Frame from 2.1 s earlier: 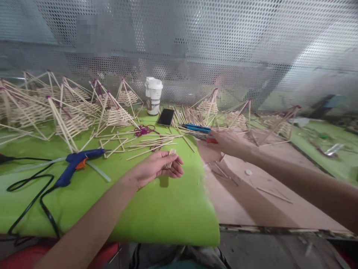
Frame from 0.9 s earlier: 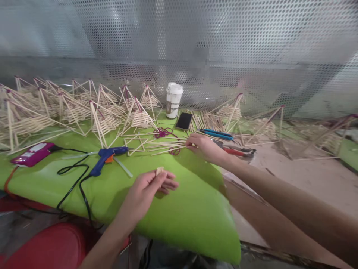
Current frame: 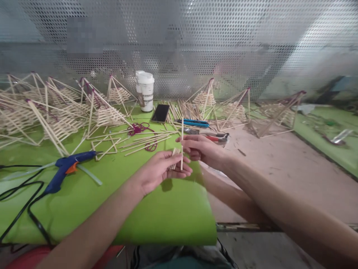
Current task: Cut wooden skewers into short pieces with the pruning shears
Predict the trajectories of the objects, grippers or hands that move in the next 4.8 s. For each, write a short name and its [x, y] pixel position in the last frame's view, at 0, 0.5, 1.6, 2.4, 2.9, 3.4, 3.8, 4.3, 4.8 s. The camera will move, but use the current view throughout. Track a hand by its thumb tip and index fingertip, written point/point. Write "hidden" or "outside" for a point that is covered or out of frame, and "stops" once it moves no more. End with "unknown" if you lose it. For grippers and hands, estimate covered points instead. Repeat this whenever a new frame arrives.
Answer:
bunch of short wooden sticks: [175, 159] [177, 163] [176, 168] [178, 162] [178, 158] [180, 163] [176, 162] [171, 161] [178, 160]
long wooden skewer: [182, 143] [189, 136] [192, 135] [193, 135] [198, 131] [195, 131] [196, 135] [193, 138] [192, 136]
left hand: [183, 157]/[189, 162] [186, 159]/[194, 166] [188, 163]/[194, 170] [184, 159]/[193, 158] [177, 150]/[189, 155] [187, 164]/[185, 168] [187, 164]/[182, 169] [188, 165]/[184, 168] [188, 164]/[188, 163]
right hand: [177, 146]/[180, 146] [177, 145]/[181, 149] [174, 159]/[180, 160] [176, 152]/[181, 155] [176, 150]/[181, 152] [175, 158]/[180, 158] [175, 161]/[180, 160] [174, 164]/[178, 164] [181, 155]/[184, 158]

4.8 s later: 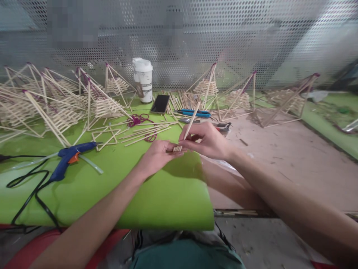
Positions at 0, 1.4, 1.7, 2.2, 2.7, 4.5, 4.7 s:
red-handled pruning shears: [208, 125] [208, 125] [208, 125] [208, 125] [208, 125] hidden [201, 148]
bunch of short wooden sticks: [177, 149] hidden [176, 150] [177, 156] [178, 160] [175, 156] [175, 157]
long wooden skewer: [191, 123] [189, 123] [189, 122] [182, 122] [183, 127] [180, 133] [180, 134]
left hand: [187, 153]/[188, 153] [186, 155]/[182, 159] [185, 153]/[183, 159] [191, 158]/[191, 159] [192, 161]/[193, 160] [185, 157]/[189, 160] [185, 157]/[189, 160]
right hand: [179, 144]/[183, 146] [174, 149]/[176, 151] [173, 147]/[175, 148] [172, 150]/[177, 151] [169, 153]/[178, 152] unknown

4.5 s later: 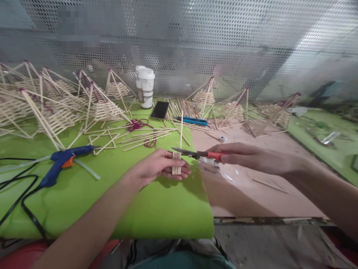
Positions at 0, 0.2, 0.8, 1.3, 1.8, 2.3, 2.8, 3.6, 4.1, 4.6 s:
red-handled pruning shears: hidden [203, 156] [203, 157] [204, 157] [203, 157] [203, 159] [205, 160] [200, 159] [203, 149] [208, 145]

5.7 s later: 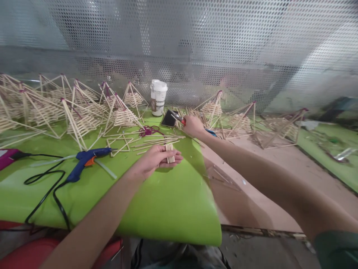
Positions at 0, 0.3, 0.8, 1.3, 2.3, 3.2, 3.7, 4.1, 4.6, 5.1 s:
red-handled pruning shears: [182, 120] [194, 124] [203, 127] [197, 136] [215, 138] [206, 163] [205, 164] [205, 163] [205, 167] [204, 169]
bunch of short wooden sticks: [170, 153] [170, 153] [177, 155] [178, 157] [176, 159] [179, 167] [179, 168] [179, 168] [179, 168] [178, 171]
long wooden skewer: hidden [186, 130] [192, 133] [188, 142] [178, 145] [186, 152] [186, 153] [186, 154] [188, 157] [187, 159]
left hand: [177, 153]/[180, 155] [179, 152]/[179, 156] [187, 160]/[184, 164] [186, 158]/[176, 170] [187, 158]/[186, 160] [190, 169]/[189, 171] [190, 170]/[190, 172] [190, 171]/[190, 172] [190, 171]/[188, 176] [188, 171]/[187, 177]
right hand: [185, 128]/[184, 125] [182, 140]/[189, 134] [184, 142]/[196, 141] [183, 149]/[191, 146] [203, 139]/[209, 150] [203, 171]/[213, 176] [202, 171]/[213, 175] [202, 170]/[214, 175] [204, 177]/[213, 180] [204, 178]/[213, 182]

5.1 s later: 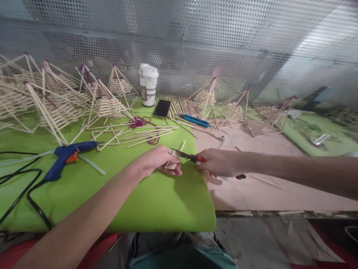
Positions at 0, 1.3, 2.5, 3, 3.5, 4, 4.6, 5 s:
red-handled pruning shears: [198, 159] [199, 157] [213, 143] stops
bunch of short wooden sticks: [172, 162] [171, 162] [154, 151] [154, 152] [156, 153] [158, 155] [167, 158] [174, 160]
left hand: [183, 162]/[182, 168] [180, 163]/[181, 167] [157, 148]/[163, 146] [157, 149]/[165, 147] [161, 149]/[167, 149] [165, 152]/[171, 155] [174, 164]/[173, 172] [182, 166]/[175, 175]
right hand: [199, 168]/[207, 172] [199, 165]/[202, 170] [230, 116]/[231, 118] [225, 125]/[222, 128] unknown

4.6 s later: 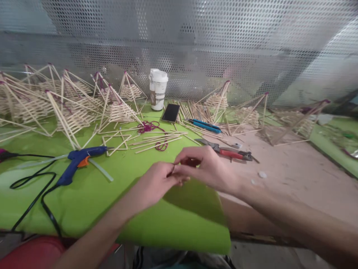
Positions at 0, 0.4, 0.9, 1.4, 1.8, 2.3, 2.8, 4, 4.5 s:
bunch of short wooden sticks: [176, 168] [183, 171] [182, 168] [181, 165] [184, 166] [183, 164] [188, 159] stops
left hand: [183, 175]/[183, 183] [192, 178]/[184, 188] [190, 182]/[184, 191] [191, 167]/[187, 179] [188, 165]/[182, 172] [181, 162]/[179, 169] [175, 159]/[171, 162] [201, 211]/[230, 245] unknown
right hand: [175, 166]/[176, 168] [187, 170]/[190, 171] [186, 169]/[193, 175] [185, 163]/[187, 167] [184, 159]/[186, 162] [186, 159]/[187, 161] [194, 154]/[195, 157] [200, 158]/[192, 157] [199, 161]/[191, 159]

